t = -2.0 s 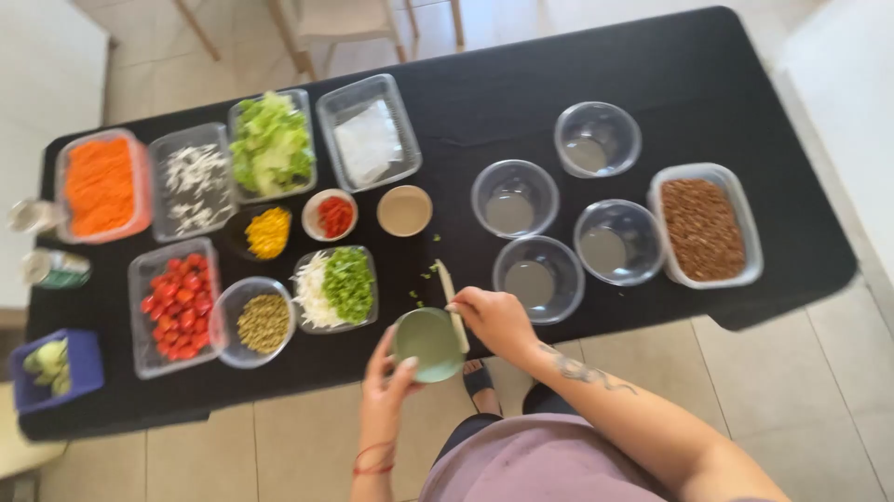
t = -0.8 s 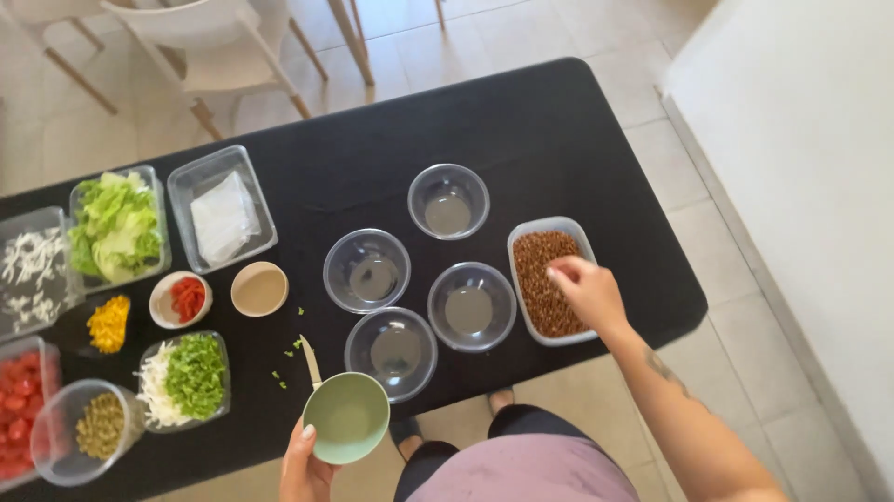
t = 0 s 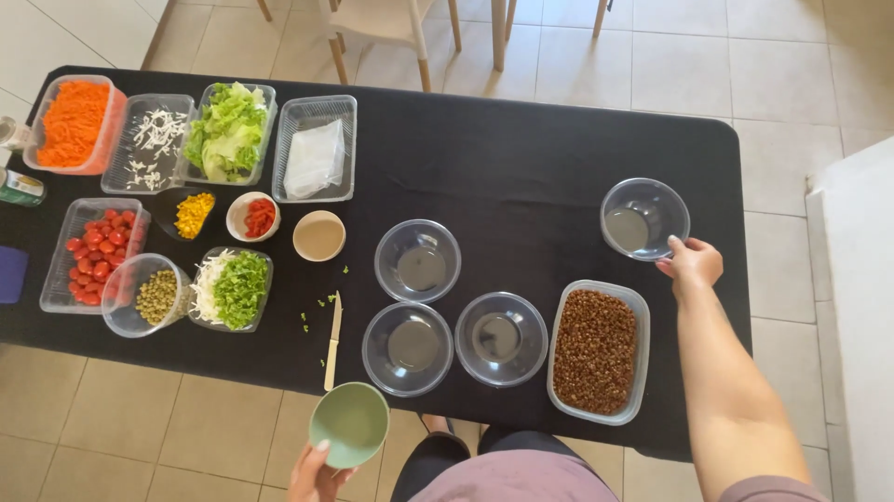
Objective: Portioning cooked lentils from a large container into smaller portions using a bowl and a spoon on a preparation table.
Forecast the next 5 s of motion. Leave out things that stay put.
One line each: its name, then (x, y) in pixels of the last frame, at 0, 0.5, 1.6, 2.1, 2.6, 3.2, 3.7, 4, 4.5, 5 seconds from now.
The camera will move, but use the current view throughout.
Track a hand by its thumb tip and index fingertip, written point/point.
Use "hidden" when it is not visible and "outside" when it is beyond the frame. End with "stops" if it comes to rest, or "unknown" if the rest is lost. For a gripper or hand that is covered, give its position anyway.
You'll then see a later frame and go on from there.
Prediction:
small green bowl: (349, 424) (392, 396) outside outside outside outside outside outside outside outside
left hand: (326, 442)/(337, 424) (371, 403)/(379, 400) outside outside outside outside outside outside outside outside
right hand: (673, 238)/(686, 242) (447, 256)/(465, 245) outside outside unknown

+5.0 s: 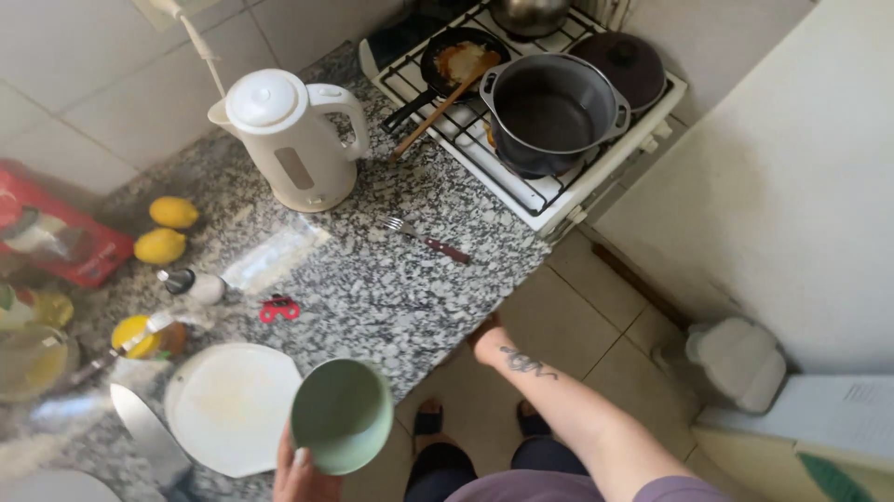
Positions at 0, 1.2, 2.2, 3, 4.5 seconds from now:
small green bowl: (341, 416) outside outside (414, 398) (383, 302)
white cutlery drawer: hidden (545, 412) (545, 412) (496, 373) hidden
metal spoon: hidden hidden (503, 372) hidden (432, 188)
left hand: (309, 443)/(298, 403) outside outside (401, 429)/(373, 413) (484, 104)/(475, 109)
right hand: (482, 345)/(470, 329) (560, 433)/(560, 429) (511, 327)/(511, 323) (535, 319)/(523, 313) (638, 95)/(644, 92)

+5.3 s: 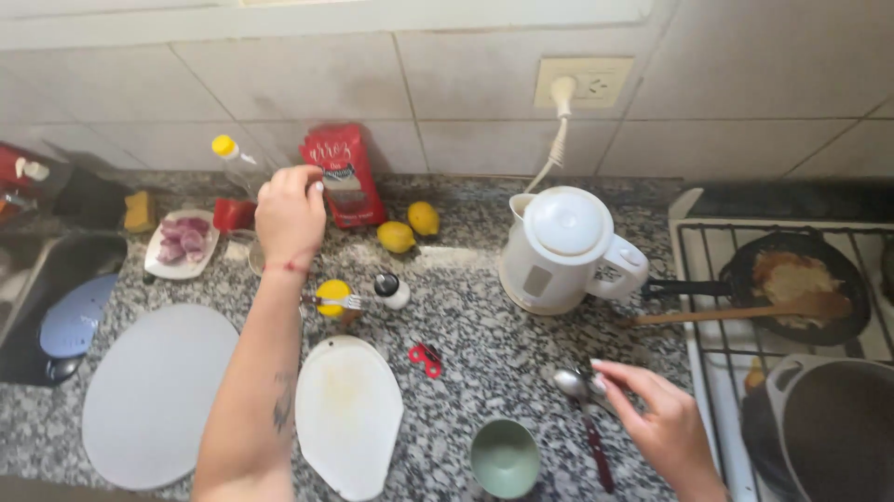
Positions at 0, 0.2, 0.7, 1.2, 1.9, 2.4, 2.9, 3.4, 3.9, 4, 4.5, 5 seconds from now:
small green bowl: (504, 457) (504, 457) (504, 457) (504, 457) (511, 458) outside outside outside outside outside outside outside
red rice bag: (345, 174) (347, 183) (386, 172) outside outside outside outside outside outside outside outside outside
left hand: (316, 189)/(320, 178) (322, 151)/(311, 133) (377, 151)/(371, 158) outside (535, 495)/(483, 413) outside/(822, 434) outside outside outside outside outside outside
right hand: (607, 388)/(598, 365) (636, 413)/(626, 392) (624, 418)/(619, 391) outside outside outside outside outside outside outside outside outside

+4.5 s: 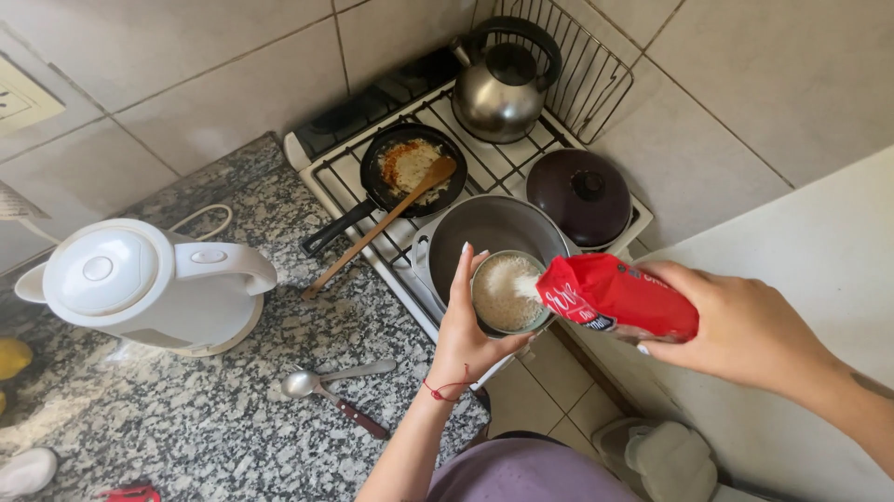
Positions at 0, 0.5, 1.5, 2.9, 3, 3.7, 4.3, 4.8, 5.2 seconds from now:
small green bowl: (510, 291) (509, 289) (497, 242) (484, 303) (436, 338) (273, 493) stops
red rice bag: (616, 298) (612, 308) (647, 317) (656, 300) (626, 299) (380, 398) outside outside outside
left hand: (534, 336)/(466, 247) (534, 332)/(467, 243) (498, 252)/(560, 239) (519, 349)/(423, 276) (478, 381)/(372, 327) outside outside outside outside
right hand: (645, 348)/(638, 278) (645, 358)/(634, 282) (631, 355)/(667, 306) (637, 344)/(636, 310) (612, 346)/(611, 311) (367, 480)/(358, 446) outside outside (283, 463)/(307, 421)

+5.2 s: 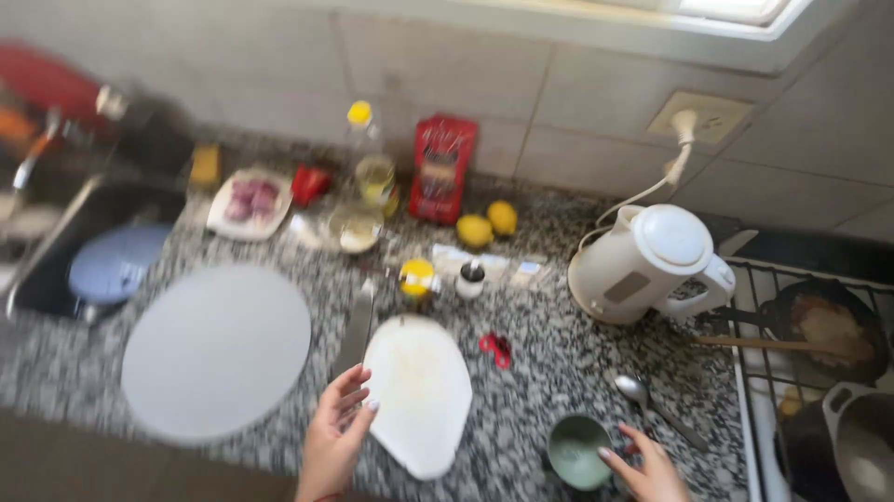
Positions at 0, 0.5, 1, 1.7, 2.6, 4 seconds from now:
small green bowl: (580, 450) (413, 436) outside outside outside outside
left hand: (371, 402)/(358, 366) outside outside (49, 128)/(53, 100) (53, 113)/(66, 102) outside
right hand: (602, 440)/(617, 427) (445, 438)/(448, 403) (27, 404)/(57, 379) (4, 198)/(38, 200) (22, 210)/(56, 209) outside

